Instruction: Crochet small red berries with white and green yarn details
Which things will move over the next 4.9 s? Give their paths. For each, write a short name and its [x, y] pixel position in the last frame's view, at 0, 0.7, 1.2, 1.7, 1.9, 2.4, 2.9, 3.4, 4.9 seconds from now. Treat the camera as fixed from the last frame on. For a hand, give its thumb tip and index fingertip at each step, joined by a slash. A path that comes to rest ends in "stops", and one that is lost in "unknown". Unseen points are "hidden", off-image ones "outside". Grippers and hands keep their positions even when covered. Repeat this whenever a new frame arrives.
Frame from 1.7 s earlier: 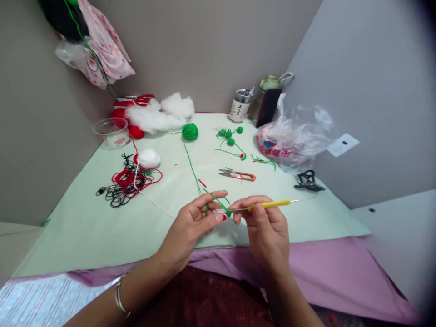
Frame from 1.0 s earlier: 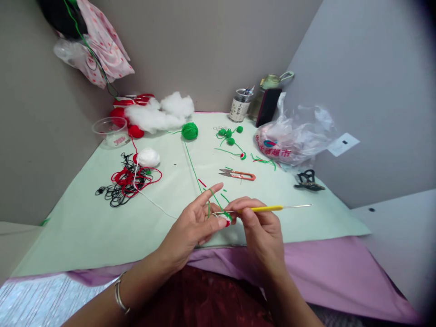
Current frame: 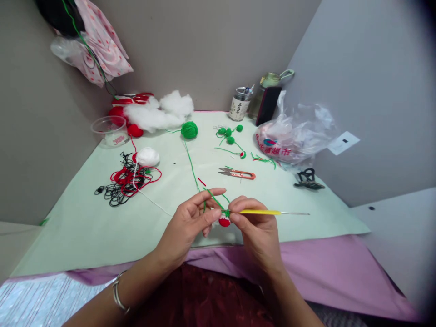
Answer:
yellow-handled crochet hook: [260, 213] [253, 211] [260, 211] [278, 206] [275, 208] [275, 208] [259, 216] [261, 216] [264, 224]
red, white and green crochet berry in progress: [225, 219] [224, 228] [225, 216] [221, 212] [221, 212] [222, 214] [225, 216] [225, 217] [234, 245]
left hand: [225, 208]/[226, 190] [222, 207]/[222, 190] [230, 213]/[225, 187] [225, 207]/[225, 188] [225, 207]/[225, 187] [226, 211]/[226, 189] [231, 212]/[225, 188] [229, 211]/[222, 184] [161, 174]/[186, 235]
right hand: [229, 213]/[233, 213] [227, 219]/[232, 219] [236, 209]/[231, 210] [258, 201]/[244, 204] [256, 205]/[241, 208] [255, 205]/[241, 208] [229, 212]/[229, 212] [239, 207]/[235, 209] [237, 238]/[242, 234]

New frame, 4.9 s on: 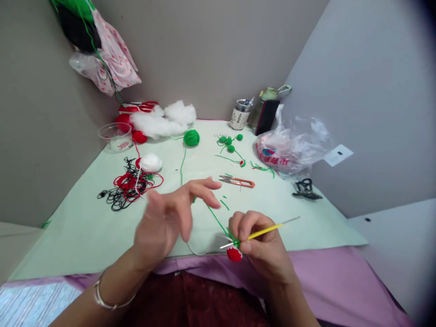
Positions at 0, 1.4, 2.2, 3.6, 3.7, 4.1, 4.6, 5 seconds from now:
yellow-handled crochet hook: [263, 232] [266, 226] [253, 252] [233, 253] [225, 249] [208, 196] [202, 201] [203, 200]
red, white and green crochet berry in progress: [234, 252] [231, 236] [222, 217] [221, 213] [217, 210] [215, 182] [209, 185] [207, 186]
left hand: [172, 184]/[191, 240] [232, 231]/[233, 193] [232, 216]/[224, 190] [225, 202]/[226, 194] [229, 200]/[229, 192] [220, 173]/[221, 166] [217, 179]/[215, 173] [214, 178]/[212, 172]
right hand: [238, 244]/[242, 241] [235, 230]/[242, 228] [231, 221]/[224, 216] [224, 223]/[213, 214] [223, 219]/[208, 213] [222, 178]/[214, 176] [209, 184]/[210, 183] [214, 186]/[212, 192]

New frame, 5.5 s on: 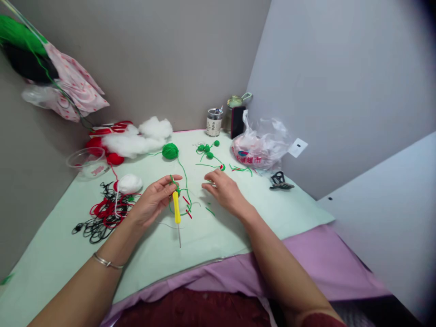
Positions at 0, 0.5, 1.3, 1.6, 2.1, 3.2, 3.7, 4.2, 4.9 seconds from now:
yellow-handled crochet hook: [176, 208] [174, 201] [180, 207] [180, 207] [180, 207] [182, 207] [183, 208] [188, 208] [224, 212]
red, white and green crochet berry in progress: [177, 192] [173, 188] [178, 192] [178, 192] [179, 192] [180, 191] [181, 191] [187, 194] [196, 225]
orange thread snips: [210, 187] [203, 187] [194, 198] [196, 193] [194, 197] [195, 198] [196, 195] [210, 192] [210, 192]
left hand: [180, 185]/[181, 178] [176, 182]/[175, 176] [179, 185]/[179, 177] [180, 185]/[179, 178] [180, 185]/[180, 178] [181, 186]/[181, 179] [183, 187]/[182, 180] [187, 186]/[186, 183] [200, 227]/[198, 202]
right hand: [206, 186]/[203, 184] [206, 182]/[200, 188] [188, 189]/[188, 205] [190, 185]/[190, 201] [189, 188]/[188, 208] [189, 187]/[189, 205] [192, 184]/[192, 200] [207, 199]/[198, 182] [212, 212]/[201, 212]

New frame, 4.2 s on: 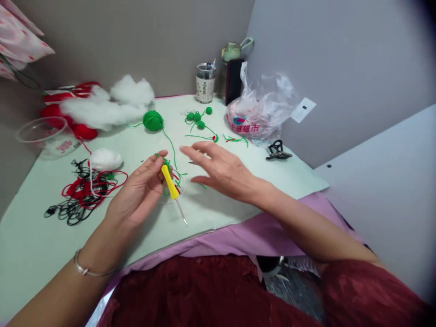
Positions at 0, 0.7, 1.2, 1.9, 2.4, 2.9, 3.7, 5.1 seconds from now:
yellow-handled crochet hook: [170, 183] [208, 184] [209, 191] [211, 177] [212, 227] [196, 244] [213, 223] [225, 217]
red, white and green crochet berry in progress: [168, 167] [174, 202] [173, 204] [175, 205] [162, 203] [168, 207] [171, 205] [170, 201]
left hand: [167, 157]/[166, 154] [177, 204]/[177, 175] [179, 204]/[178, 169] [170, 200]/[169, 166] [174, 199]/[160, 169] [177, 202]/[166, 171] [168, 194]/[177, 175] [172, 196]/[171, 176]
right hand: [194, 172]/[181, 152] [192, 185]/[177, 186] [183, 192]/[170, 196] [194, 179]/[183, 190] [185, 212]/[163, 215] [184, 212]/[156, 211] [190, 203]/[168, 201] [195, 205]/[176, 204]

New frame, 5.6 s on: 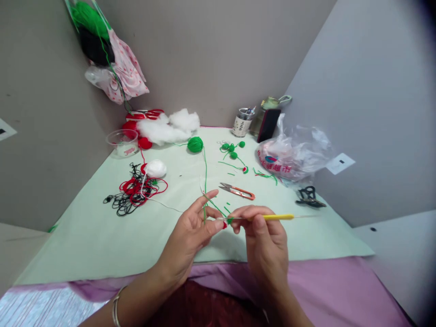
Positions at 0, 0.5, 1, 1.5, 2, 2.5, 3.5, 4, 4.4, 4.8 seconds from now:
yellow-handled crochet hook: [271, 217] [244, 267] [248, 256] [270, 219] [271, 257] [268, 231] [271, 211] [252, 264] [271, 228] [279, 221]
left hand: [229, 216]/[219, 191] [230, 220]/[221, 196] [230, 218]/[221, 193] [230, 218]/[228, 198] [227, 220]/[223, 198] [234, 220]/[230, 197] [228, 219]/[229, 203] [229, 218]/[227, 199] [231, 215]/[227, 196] [228, 215]/[226, 201]
right hand: [255, 214]/[242, 218] [233, 233]/[221, 225] [230, 228]/[220, 223] [245, 213]/[235, 215] [240, 234]/[227, 227] [241, 220]/[231, 219] [253, 210]/[240, 217] [233, 232]/[222, 224] [240, 218]/[230, 217] [249, 216]/[239, 217]

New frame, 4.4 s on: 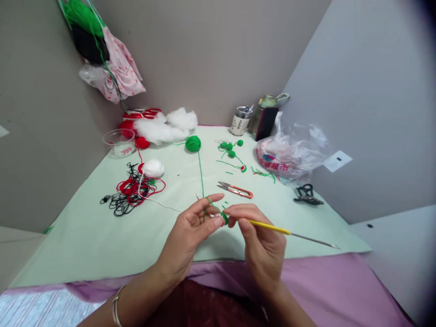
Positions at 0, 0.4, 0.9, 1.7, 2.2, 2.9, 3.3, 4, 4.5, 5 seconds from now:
yellow-handled crochet hook: [267, 226] [275, 219] [267, 211] [262, 215] [267, 221] [267, 252] [271, 222] [264, 226] [261, 208] [265, 210]
red, white and green crochet berry in progress: [224, 219] [219, 220] [224, 220] [227, 224] [229, 224] [218, 222] [225, 224] [225, 221] [219, 226] [224, 223]
left hand: [227, 214]/[224, 195] [224, 214]/[223, 200] [228, 216]/[227, 201] [230, 222]/[231, 204] [231, 219]/[229, 202] [224, 221]/[223, 201] [227, 218]/[225, 199] [227, 215]/[227, 197] [224, 219]/[228, 202] [226, 220]/[226, 203]
right hand: [237, 217]/[226, 215] [245, 214]/[235, 216] [250, 209]/[237, 213] [243, 211]/[234, 215] [242, 214]/[233, 216] [236, 232]/[223, 226] [246, 217]/[235, 219] [237, 215]/[229, 216] [250, 206]/[240, 212] [250, 209]/[238, 214]

